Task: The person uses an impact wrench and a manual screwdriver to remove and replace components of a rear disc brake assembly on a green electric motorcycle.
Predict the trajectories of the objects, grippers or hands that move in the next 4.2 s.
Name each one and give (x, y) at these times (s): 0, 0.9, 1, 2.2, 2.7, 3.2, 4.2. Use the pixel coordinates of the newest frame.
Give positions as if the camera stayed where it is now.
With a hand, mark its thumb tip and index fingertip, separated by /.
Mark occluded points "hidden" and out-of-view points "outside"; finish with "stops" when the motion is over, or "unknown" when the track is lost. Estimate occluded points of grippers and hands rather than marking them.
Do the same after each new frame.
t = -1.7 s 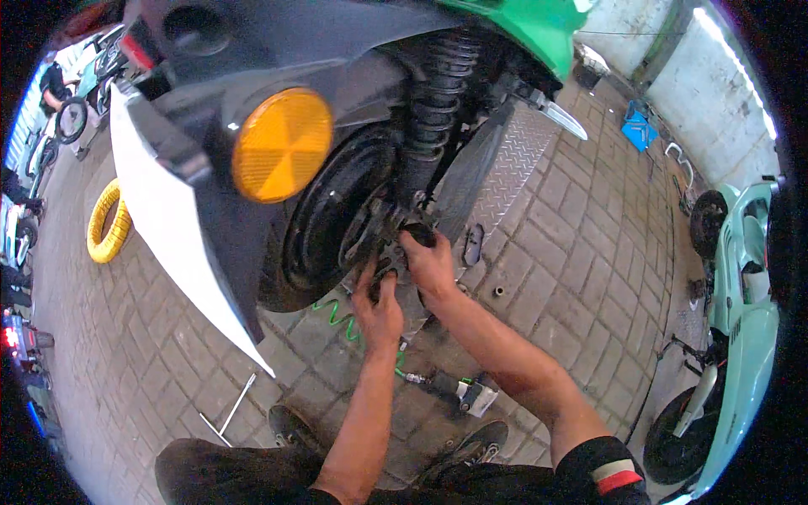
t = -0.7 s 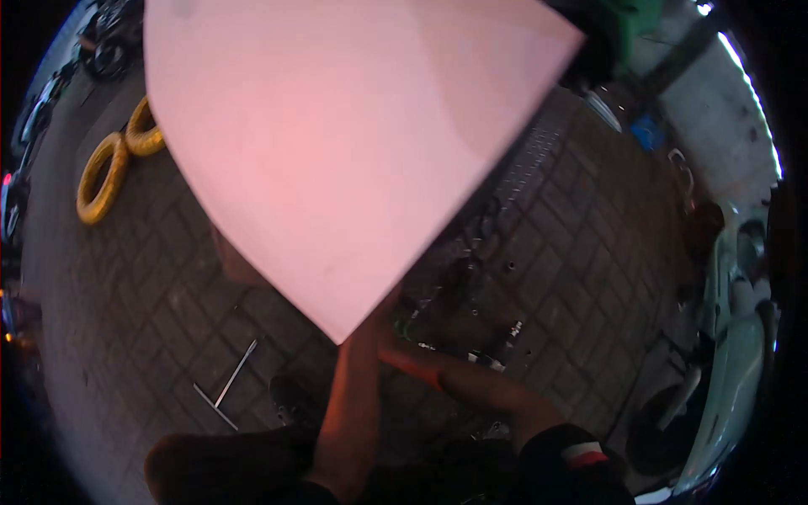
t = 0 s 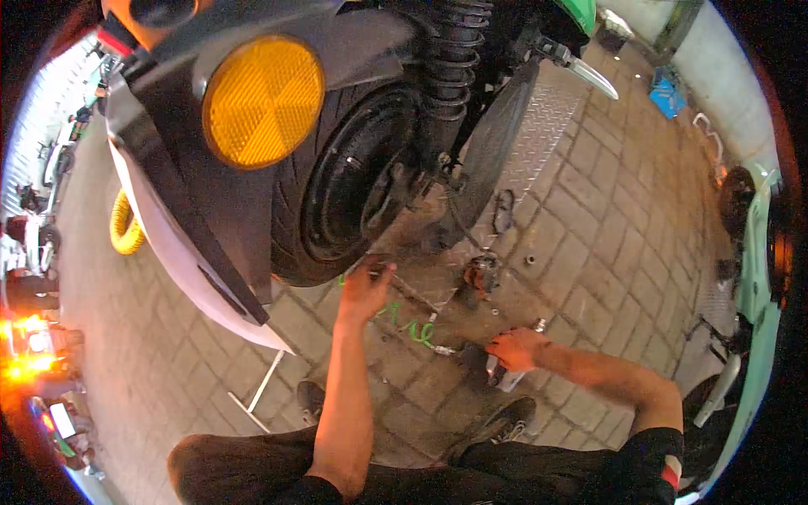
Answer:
flathead screwdriver with yellow and black handle: hidden hidden hidden (272, 178) (266, 196) (269, 308) (389, 315)
left hand: (390, 268)/(378, 263) (313, 343)/(311, 331) (313, 354)/(313, 342) (285, 223)/(288, 204) (301, 209)/(307, 198) (269, 313)/(273, 302) (397, 274)/(392, 252)
right hand: (501, 361)/(489, 348) (400, 364)/(394, 357) (403, 371)/(396, 362) (479, 331)/(479, 314) (482, 336)/(482, 320) (447, 306)/(445, 292) (375, 337)/(366, 341)

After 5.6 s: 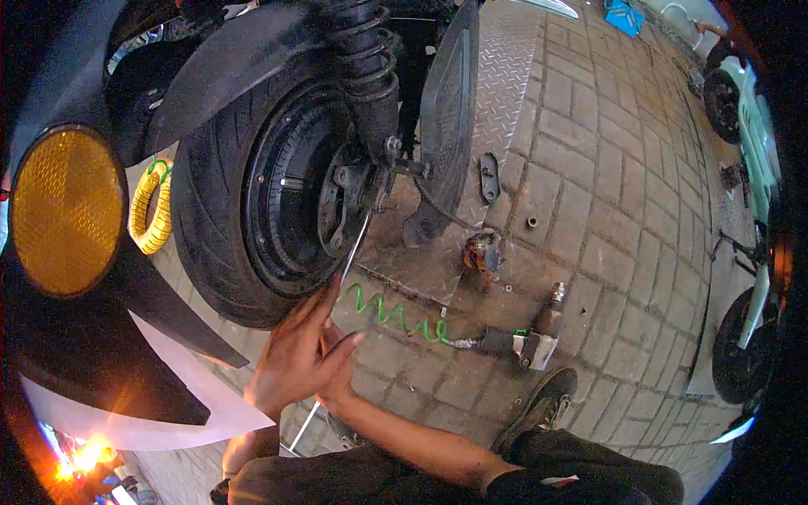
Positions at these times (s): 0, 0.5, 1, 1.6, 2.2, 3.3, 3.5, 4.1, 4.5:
flathead screwdriver with yellow and black handle: (343, 278) (357, 302) (371, 313) (368, 311) (355, 306) (362, 343) (364, 345) (372, 349) (372, 351)
small metal axle spacer: (532, 223) (532, 223) (532, 223) (532, 223) (532, 223) (532, 223) (530, 222) (525, 217) (493, 171)
left hand: (356, 337)/(339, 281) (327, 370)/(322, 331) (314, 366)/(311, 330) (330, 367)/(330, 329) (335, 370)/(329, 327) (370, 392)/(365, 362) (365, 393)/(363, 364) stops
right hand: (318, 334)/(307, 320) (361, 317)/(336, 343) (381, 322)/(372, 364) (379, 319)/(364, 361) (360, 326)/(328, 352) (451, 229)/(466, 215) (501, 207)/(515, 195) (521, 225)/(531, 207) (490, 171)/(499, 160)

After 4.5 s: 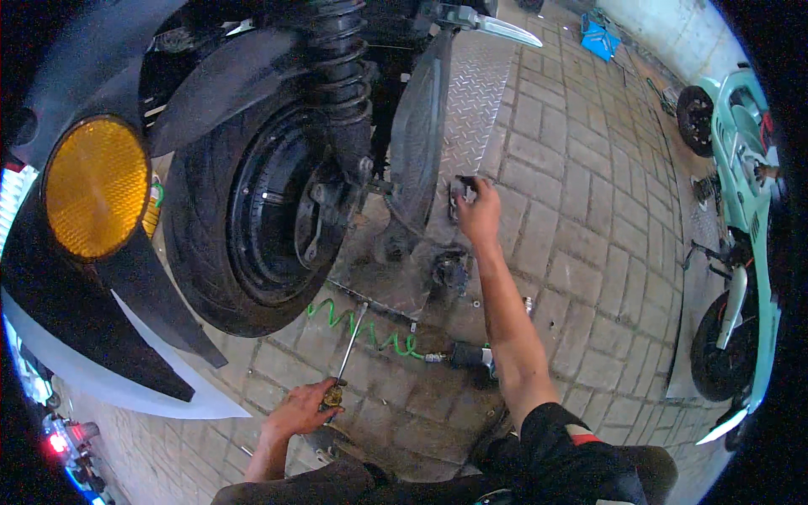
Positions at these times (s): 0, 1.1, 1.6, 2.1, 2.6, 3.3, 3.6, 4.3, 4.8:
flathead screwdriver with yellow and black handle: (345, 364) (349, 366) (350, 364) (328, 343) (337, 326) (357, 328) (355, 317) (331, 304) (317, 300)
left hand: (340, 410)/(335, 382) (343, 409)/(342, 382) (344, 411)/(340, 385) (348, 390)/(338, 357) (341, 388)/(327, 348) (273, 353)/(268, 356) (274, 352)/(267, 356) (251, 345)/(241, 344) (237, 336)/(186, 318)
right hand: (460, 191)/(468, 181) (354, 235)/(373, 208) (351, 231)/(365, 209) (355, 305)/(383, 274) (343, 335)/(331, 331) (363, 339)/(351, 347) (358, 330)/(347, 336) (339, 309)/(317, 342) (321, 304)/(295, 337)

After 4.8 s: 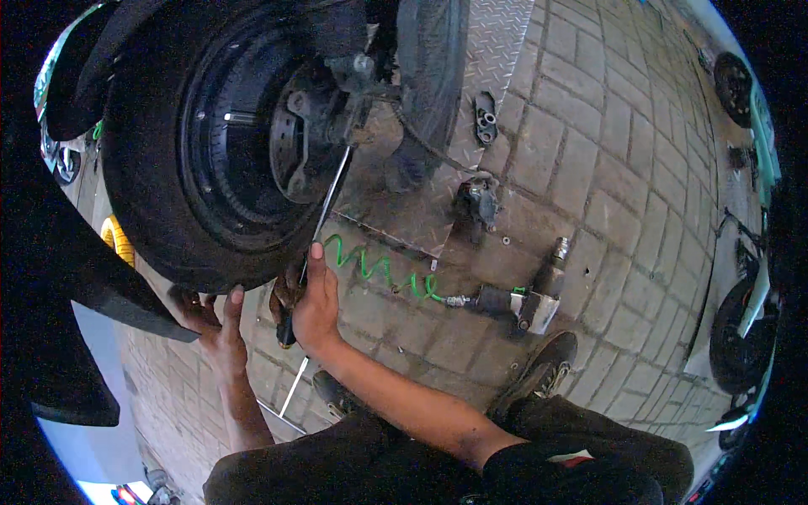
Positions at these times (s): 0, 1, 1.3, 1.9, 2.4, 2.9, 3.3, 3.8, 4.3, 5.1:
flathead screwdriver with yellow and black handle: (316, 240) (470, 97) (454, 58) (449, 87) (533, 140) (488, 87) (489, 49) (482, 19) (484, 11) (442, 27)
black motorcycle rear wheel with brake disc: (234, 136) (225, 144) (216, 146) (210, 156) (226, 155) (223, 164) (213, 175) (209, 172) (213, 153) (226, 176)
left hand: (230, 290)/(175, 276) (245, 280)/(189, 260) (239, 285)/(188, 265) (235, 291)/(191, 273) (236, 289)/(161, 276) (211, 290)/(158, 285) (206, 304)/(156, 291) (201, 295)/(144, 289) (200, 286)/(139, 285) (219, 295)/(162, 296)
right hand: (320, 245)/(292, 286) (494, 108)/(506, 101) (480, 66)/(489, 45) (492, 87)/(472, 59) (596, 161)/(569, 136) (543, 117)/(526, 96) (528, 63)/(521, 57) (504, 19)/(479, 5) (504, 9)/outside (471, 10)/(476, 1)

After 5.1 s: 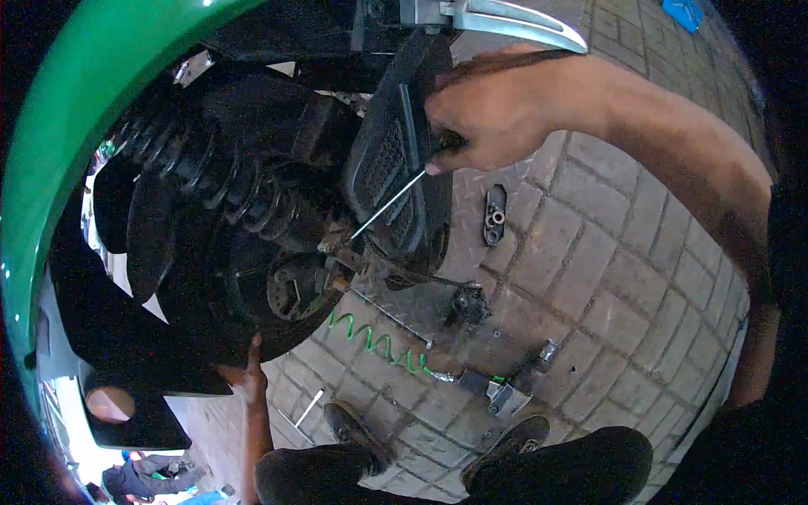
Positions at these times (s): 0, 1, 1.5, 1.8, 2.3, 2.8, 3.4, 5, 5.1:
flathead screwdriver with yellow and black handle: (407, 187) (377, 352) (341, 344) (332, 340) (313, 330) (311, 324) (319, 329) (365, 366) (365, 366)
black motorcycle rear wheel with brake disc: (259, 259) (265, 234) (259, 231) (258, 234) (257, 235) (258, 229) (253, 231) (278, 233) (277, 237)
left hand: (253, 343)/(210, 338) (247, 333)/(201, 313) (231, 323)/(197, 301) (234, 325)/(200, 300) (234, 328)/(200, 304) (237, 326)/(204, 302) (232, 329)/(201, 305) (264, 325)/(218, 304) (264, 327)/(218, 304)
right hand: (434, 168)/(457, 130) (376, 402)/(375, 385) (346, 389)/(335, 377) (337, 384)/(322, 373) (312, 357)/(293, 371) (310, 350)/(293, 369) (320, 351)/(310, 372) (342, 283)/(381, 234) (341, 284)/(390, 232)

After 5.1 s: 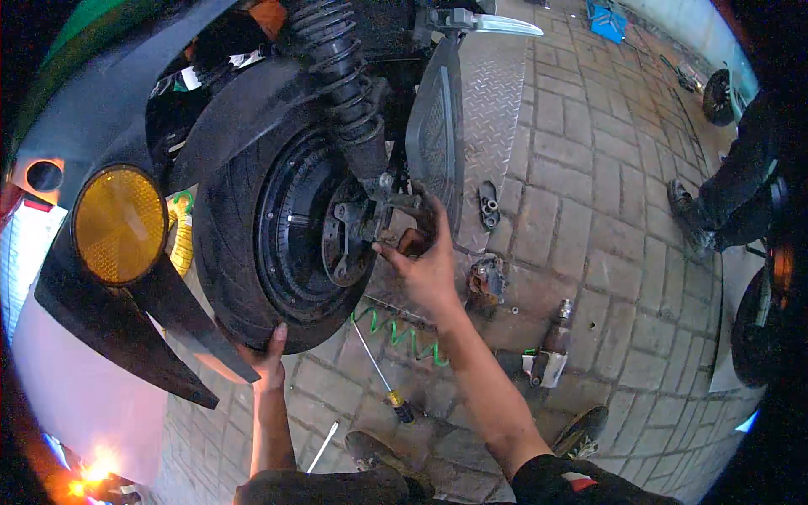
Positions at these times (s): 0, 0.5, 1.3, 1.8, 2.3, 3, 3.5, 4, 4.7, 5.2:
flathead screwdriver with yellow and black handle: (384, 381) (384, 381) (384, 381) (384, 381) (384, 381) (384, 381) (382, 367) (357, 404) (424, 331) (398, 334)
black motorcycle rear wheel with brake disc: (297, 227) (288, 223) (291, 223) (290, 225) (285, 222) (274, 216) (260, 224) (260, 229) (247, 233) (256, 230)
left hand: (279, 328)/(223, 306) (269, 326)/(219, 311) (272, 327)/(222, 309) (274, 326)/(223, 312) (261, 324)/(219, 297) (208, 318)/(191, 292) (223, 332)/(171, 318) (236, 331)/(171, 322) (212, 363)/(172, 343) (227, 338)/(192, 337)
right hand: (378, 246)/(421, 190) (378, 245)/(415, 177) (378, 243)/(422, 191) (379, 245)/(424, 183) (384, 236)/(429, 188) (391, 286)/(397, 278) (407, 375)/(414, 364) (387, 425)/(392, 404) (475, 360)/(460, 335) (429, 369)/(426, 311)

